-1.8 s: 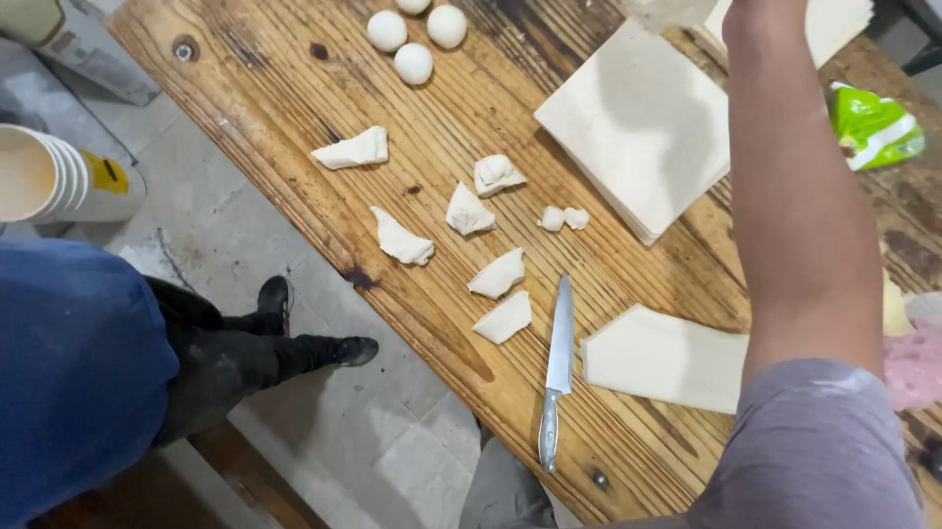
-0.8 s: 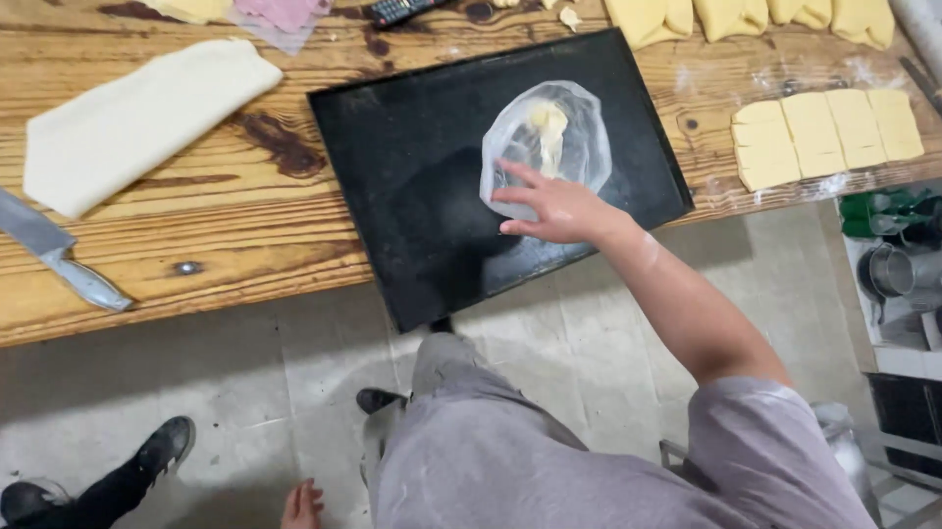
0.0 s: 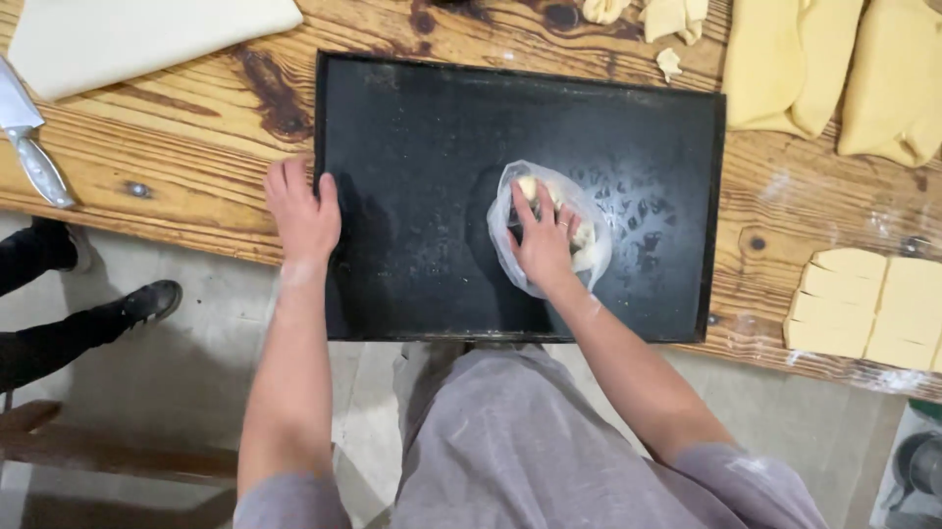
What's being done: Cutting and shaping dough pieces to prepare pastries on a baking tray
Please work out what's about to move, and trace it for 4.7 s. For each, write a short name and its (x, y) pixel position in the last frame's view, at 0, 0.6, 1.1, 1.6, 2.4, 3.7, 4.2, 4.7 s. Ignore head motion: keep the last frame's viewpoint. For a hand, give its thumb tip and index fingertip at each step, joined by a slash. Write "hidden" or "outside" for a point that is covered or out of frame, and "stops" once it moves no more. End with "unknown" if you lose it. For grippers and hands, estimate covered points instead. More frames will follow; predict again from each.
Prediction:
clear plastic bag with butter: (551, 229) (569, 190) (638, 119) (551, 131) (358, 270) (700, 157) (372, 116) (681, 246)
black baking tray: (515, 203) (501, 193) (499, 184) (494, 193) (516, 189) (489, 193) (511, 180) (499, 190)
left hand: (330, 176)/(308, 160) (340, 141)/(302, 110) (339, 136)/(316, 112) (331, 143)/(317, 121) (313, 145)/(296, 114) (344, 141)/(314, 118) (318, 143)/(301, 106) (316, 150)/(308, 115)
right hand: (510, 236)/(515, 186) (534, 208)/(532, 180) (609, 125)/(605, 121) (583, 130)/(584, 109) (328, 281)/(329, 271) (717, 148)/(696, 128) (349, 119)/(339, 128) (686, 247)/(687, 231)

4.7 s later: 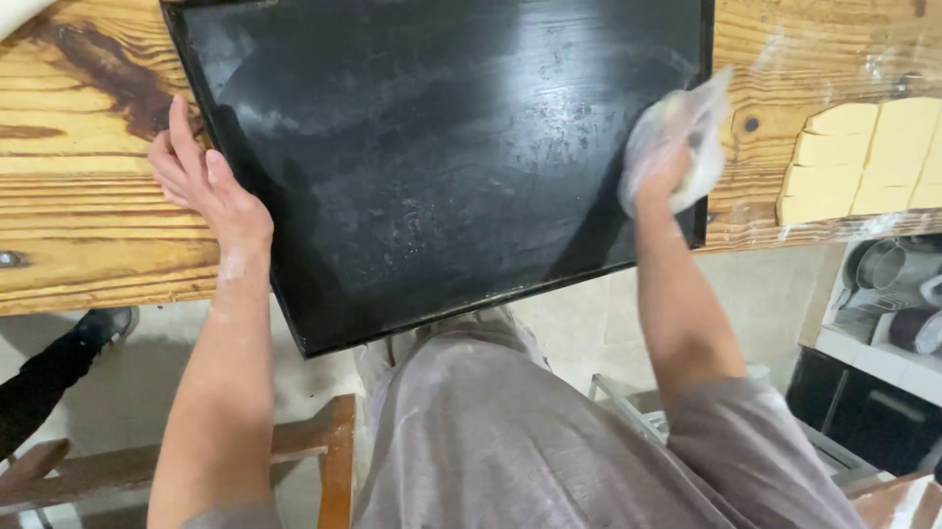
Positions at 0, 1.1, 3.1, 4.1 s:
clear plastic bag with butter: (676, 147) (504, 296) outside hidden
left hand: (208, 155)/(174, 102) (216, 162)/(182, 116) (350, 410)/(358, 403) (418, 390)/(417, 385)
right hand: (673, 137)/(672, 116) (482, 268)/(474, 254) (439, 15)/(429, 4) (666, 346)/(661, 339)

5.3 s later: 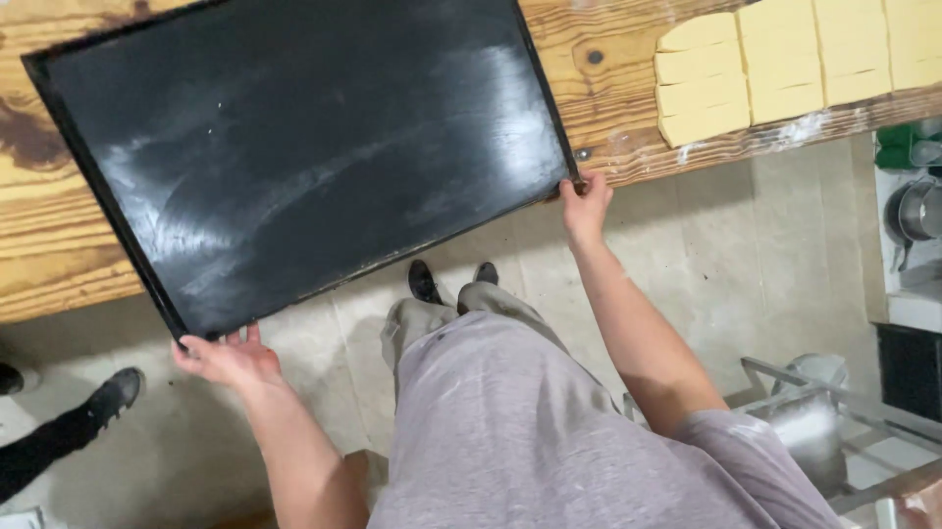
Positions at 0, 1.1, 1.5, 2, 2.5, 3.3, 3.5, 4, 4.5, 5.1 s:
black baking tray: (312, 140) (443, 98) stops
yellow dough strip: (698, 32) (698, 32) (689, 30) (716, 21) (529, 66) (237, 12) (238, 9) (246, 23) (244, 4) (248, 15)
left hand: (181, 338)/(175, 348) (362, 321)/(370, 310) (491, 361)/(513, 370) (483, 362)/(481, 360) (478, 137)/(465, 104) (234, 57)/(226, 23) (258, 58)/(229, 16) (239, 33)/(213, 23) (261, 54)/(229, 5) (229, 215)/(217, 189)
right hand: (564, 182)/(581, 176) (703, 213)/(716, 202) (725, 33)/outside (737, 13)/outside (570, 20)/(554, 5) (266, 28)/(242, 13) (266, 47)/(244, 17) (244, 12)/(273, 21) (265, 49)/(251, 2) (681, 46)/(689, 23)

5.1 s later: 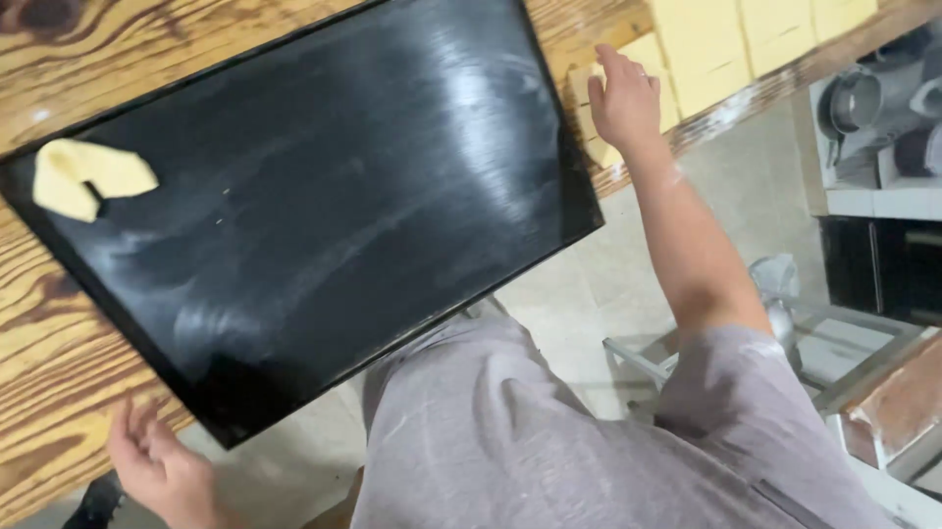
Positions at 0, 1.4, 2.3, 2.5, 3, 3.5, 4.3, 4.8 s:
yellow dough strip: (615, 71) (419, 254) (94, 466) (97, 486) (139, 433) (175, 468) (155, 217) (148, 234)
left hand: (149, 429)/(124, 404) (366, 338)/(359, 323) outside (84, 502)/(89, 471) (104, 514)/(80, 488) outside (130, 264)/(105, 235) (131, 286)/(112, 257)
right hand: (595, 79)/(598, 49) (481, 239)/(460, 223) outside outside outside/(33, 495) (207, 452)/(207, 432) (188, 233)/(156, 229) (181, 243)/(144, 224)

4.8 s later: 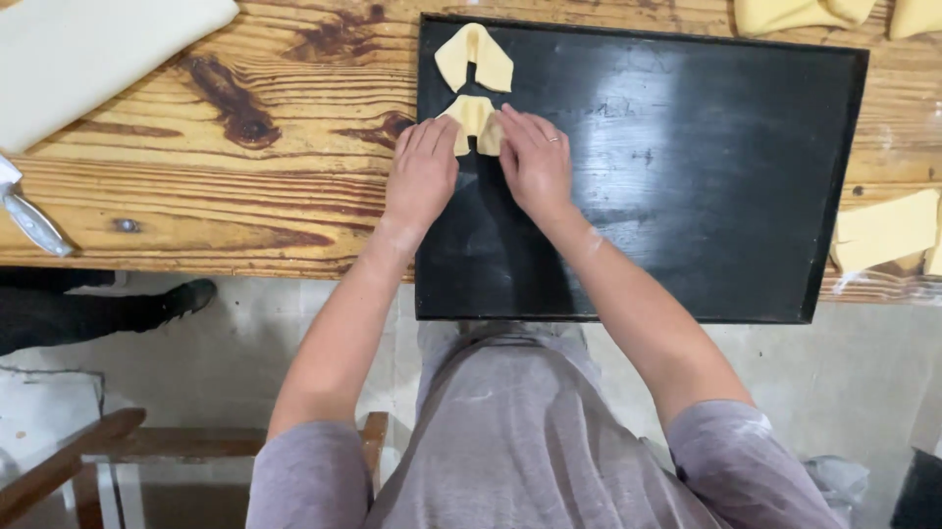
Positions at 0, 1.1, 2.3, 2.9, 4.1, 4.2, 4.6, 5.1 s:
yellow dough strip: (886, 217) (883, 221) (526, 241) (481, 178) (478, 186) stops
yellow dough strip: (885, 248) (885, 248) (885, 248) (885, 248) outside (914, 264) (566, 272) (472, 242)
left hand: (448, 152)/(457, 124) (553, 309)/(550, 288) (475, 246)/(466, 234) (470, 224)/(467, 180) (643, 281)/(647, 266) (661, 275)/(665, 260) (526, 272)/(514, 252) (451, 278)/(461, 245)
right hand: (506, 142)/(497, 113) (911, 221)/(932, 200) (598, 232)/(595, 221) (491, 220)/(486, 192) outside (923, 266)/outside (624, 267)/(625, 252) (490, 274)/(478, 255)

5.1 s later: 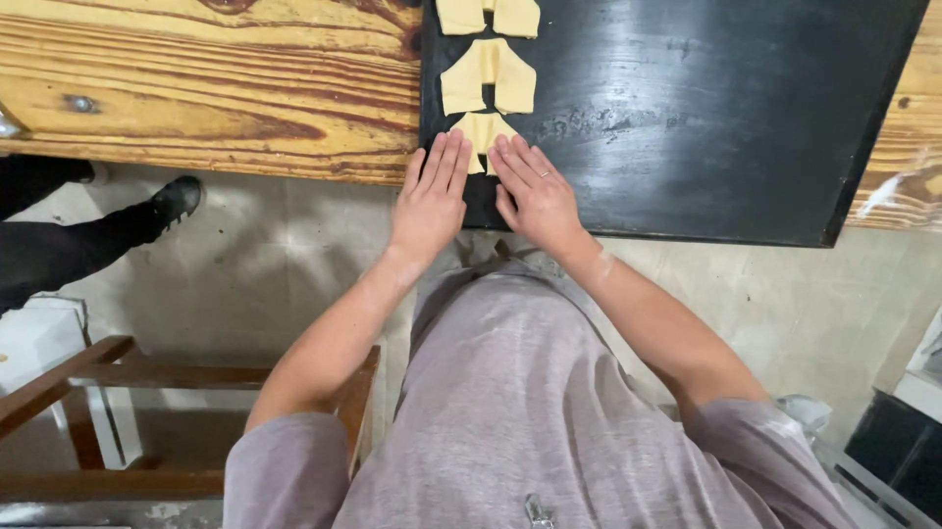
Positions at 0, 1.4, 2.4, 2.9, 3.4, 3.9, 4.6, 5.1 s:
yellow dough strip: (481, 138) (483, 131) (483, 131) (483, 131) (481, 125) (491, 126) (582, 133) (582, 133)
right hand: (500, 178)/(489, 152) outside (517, 72)/(535, 46) (513, 61)/(536, 46) (496, 144)/(517, 133) (525, 179)/(521, 147) outside outside

